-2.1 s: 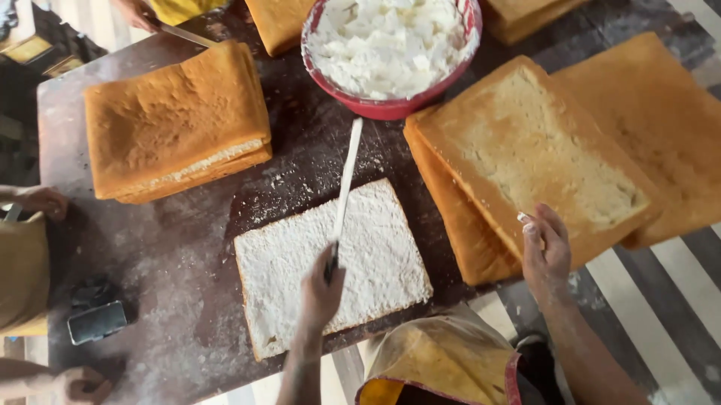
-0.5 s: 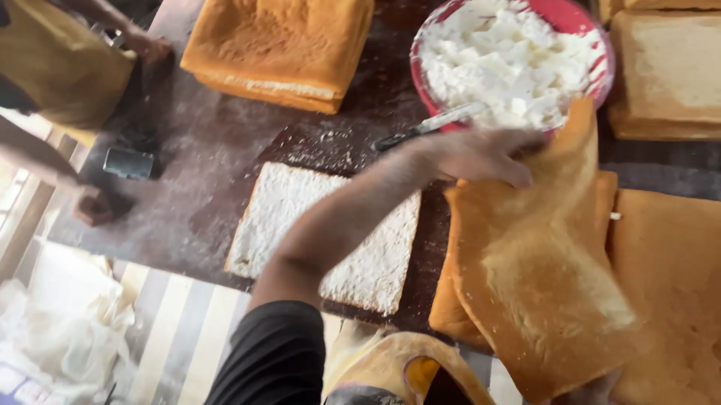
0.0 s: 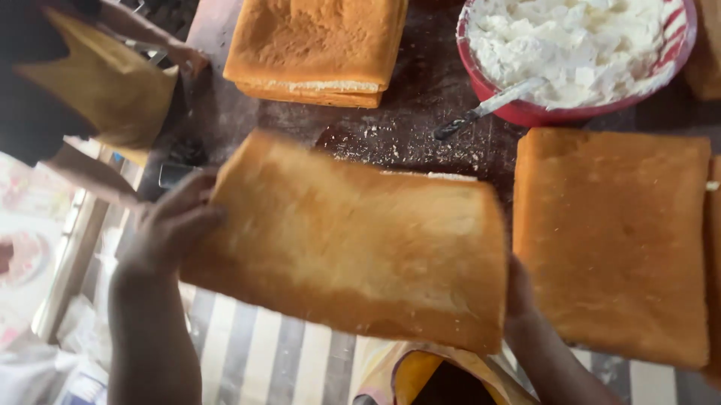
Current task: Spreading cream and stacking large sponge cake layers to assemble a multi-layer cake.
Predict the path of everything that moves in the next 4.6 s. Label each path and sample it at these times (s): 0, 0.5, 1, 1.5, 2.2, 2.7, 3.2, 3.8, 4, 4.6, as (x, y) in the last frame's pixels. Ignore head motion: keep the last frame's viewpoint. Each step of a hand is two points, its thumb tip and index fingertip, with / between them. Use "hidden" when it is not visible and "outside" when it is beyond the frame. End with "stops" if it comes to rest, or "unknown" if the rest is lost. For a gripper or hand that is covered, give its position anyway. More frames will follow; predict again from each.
sponge layer with pale centre and golden rim: (349, 247) (330, 237) (374, 231) (362, 221) (332, 228) (323, 226) (320, 234) (301, 215) (303, 216) (310, 219)
left hand: (224, 212)/(240, 182) (222, 221)/(237, 201) (286, 234)/(291, 221) (279, 239)/(276, 228) (274, 209)/(273, 205) (269, 212)/(264, 201) (278, 215)/(279, 217) (267, 269)/(267, 268) stops
right hand: (506, 241)/(465, 235) (454, 268)/(449, 238) (459, 261)/(476, 237) (458, 254)/(469, 242) (334, 172)/(334, 159) (331, 166)/(330, 158) (291, 173)/(293, 163) (311, 266)/(310, 254) (312, 277)/(310, 269) (299, 248)/(292, 220)

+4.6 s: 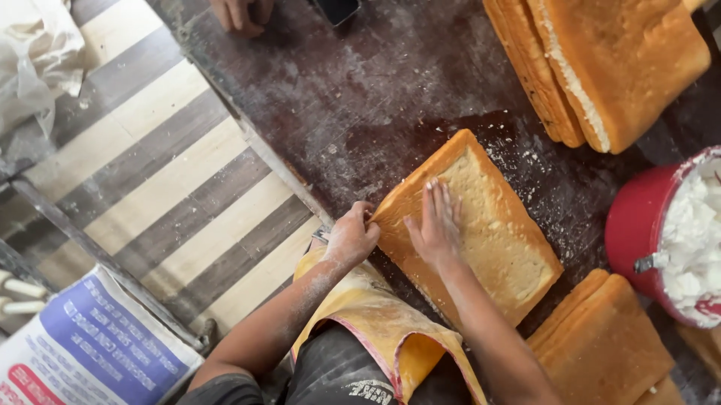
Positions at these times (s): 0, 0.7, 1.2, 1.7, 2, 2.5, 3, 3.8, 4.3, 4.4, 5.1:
sponge layer with pale centre and golden rim: (473, 228) (500, 233) (491, 242) (495, 243) (504, 255) (526, 288) (513, 269) (494, 244) (500, 227) stops
sponge layer with wrinkled brown top: (622, 58) (622, 58) (622, 58) (622, 58) (622, 58) (622, 58) (622, 58) (622, 58) (622, 58) outside outside
left hand: (374, 221)/(368, 208) (417, 259)/(428, 250) (424, 265)/(432, 261) (446, 272)/(476, 257) (447, 270)/(470, 254) (567, 280)/(576, 266) (562, 257)/(566, 248) (521, 190)/(521, 178) outside outside outside
right hand: (406, 216)/(423, 186) (469, 314)/(479, 303) (466, 320)/(470, 312) (514, 340)/(520, 341) (521, 353)/(528, 352) (532, 354)/(537, 352) (516, 339)/(518, 332) (551, 228)/(553, 221) (674, 130)/(685, 136) (683, 106)/(687, 118) (701, 78)/(683, 77)

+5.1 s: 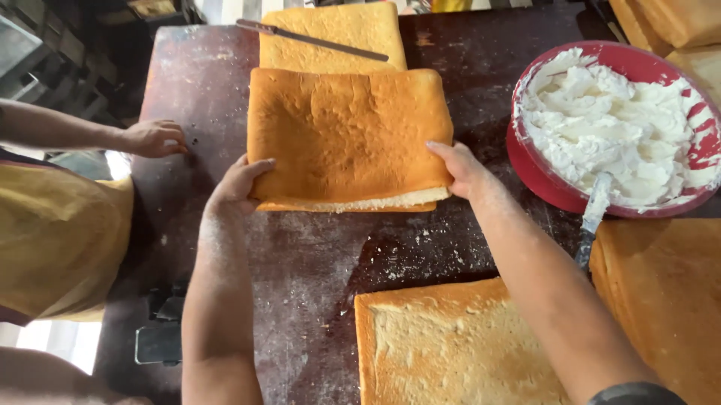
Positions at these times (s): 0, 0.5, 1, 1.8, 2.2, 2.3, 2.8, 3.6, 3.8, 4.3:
sponge layer with wrinkled brown top: (349, 135) (389, 325) outside (469, 363) (436, 372) (434, 371) (438, 369) (473, 362) (469, 358) (452, 381)
sponge layer with white cut face: (383, 202) (500, 393) outside outside outside outside outside outside outside outside
left hand: (268, 156)/(271, 152) (247, 343)/(262, 300) outside outside (344, 365)/(343, 357) (345, 363)/(342, 354) (344, 404)/(338, 387) outside outside outside/(383, 404)
right hand: (427, 145)/(422, 143) (520, 304)/(501, 273) outside/(613, 395) outside/(591, 378) (553, 325)/(533, 320) (548, 329)/(536, 317) (554, 394)/(559, 376) outside/(591, 397) (585, 400)/(592, 387) outside/(566, 390)

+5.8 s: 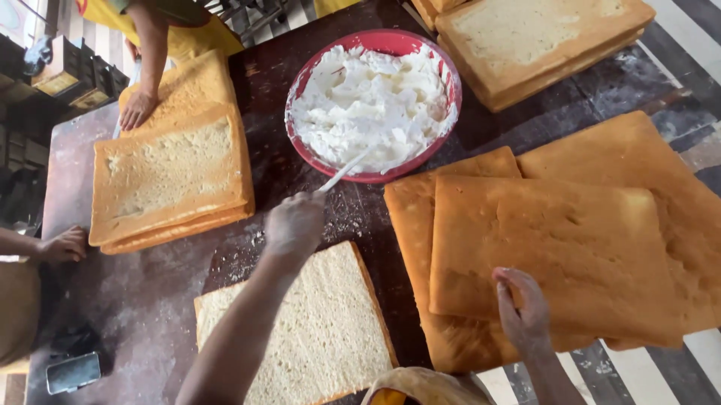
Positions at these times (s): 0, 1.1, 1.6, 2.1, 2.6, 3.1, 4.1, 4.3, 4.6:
long metal spatula with black handle: (336, 180) (383, 161) (381, 167) (392, 183) (311, 309) outside (346, 397) outside outside
left hand: (307, 208)/(311, 199) (362, 193)/(367, 174) (366, 186)/(378, 164) (370, 208)/(377, 191) (290, 382)/(289, 355) outside outside outside outside
right hand: (503, 283)/(503, 273) (502, 289)/(496, 280) (500, 292)/(494, 281) (500, 290)/(493, 280) (488, 292)/(483, 284) (409, 330)/(402, 319) (423, 359)/(384, 346) (425, 362)/(378, 365) (415, 346)/(384, 332)

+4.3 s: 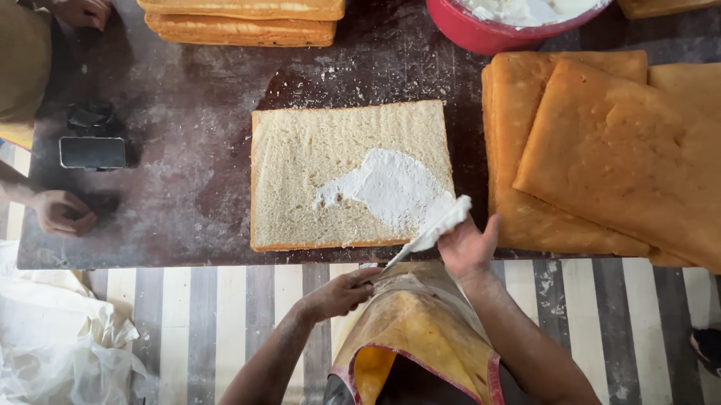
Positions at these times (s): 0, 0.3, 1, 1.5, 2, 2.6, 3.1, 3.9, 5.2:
long metal spatula with black handle: (415, 245) (341, 222) (375, 193) (413, 180) (294, 176) (378, 164) (436, 145) (433, 169) (372, 215)
left hand: (373, 288)/(382, 270) (324, 270)/(331, 248) (380, 248)/(369, 232) (403, 232)/(404, 219) (299, 219)/(287, 204) (385, 213)/(374, 195) (422, 196)/(413, 181) (436, 218)/(423, 200) (363, 275)/(358, 254)
right hand: (503, 217)/(457, 209) (498, 201)/(455, 190) (470, 163)/(445, 155) (477, 148)/(437, 149) (455, 106)/(431, 103) (457, 104)/(438, 99) (470, 106)/(433, 105) (477, 111)/(439, 114) (467, 177)/(457, 166)

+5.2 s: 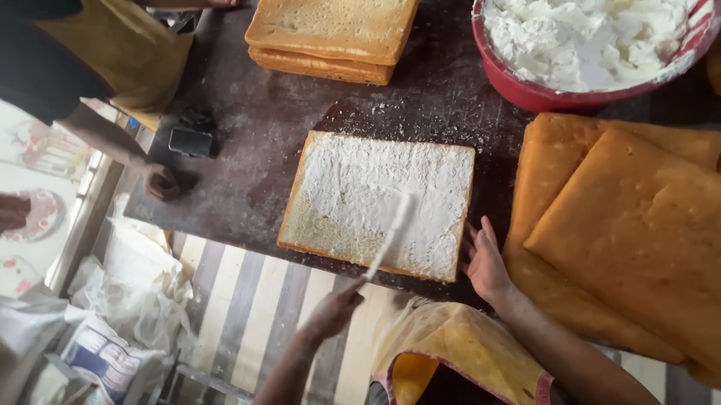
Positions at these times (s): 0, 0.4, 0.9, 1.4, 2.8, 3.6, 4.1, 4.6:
long metal spatula with black handle: (385, 245) (416, 275) (256, 242) (296, 210) (273, 169) (325, 261) (409, 240) (310, 256)
left hand: (361, 299)/(363, 278) (366, 310)/(381, 298) (231, 291)/(243, 266) (257, 244)/(278, 226) (257, 211)/(267, 188) (305, 282)/(315, 265) (380, 281)/(388, 266) (271, 305)/(285, 279)
right hand: (484, 232)/(483, 218) (515, 255)/(493, 239) (503, 254)/(499, 236) (501, 253)/(502, 239) (502, 250)/(502, 235) (487, 249)/(495, 234) (499, 253)/(499, 238) (504, 244)/(492, 230)

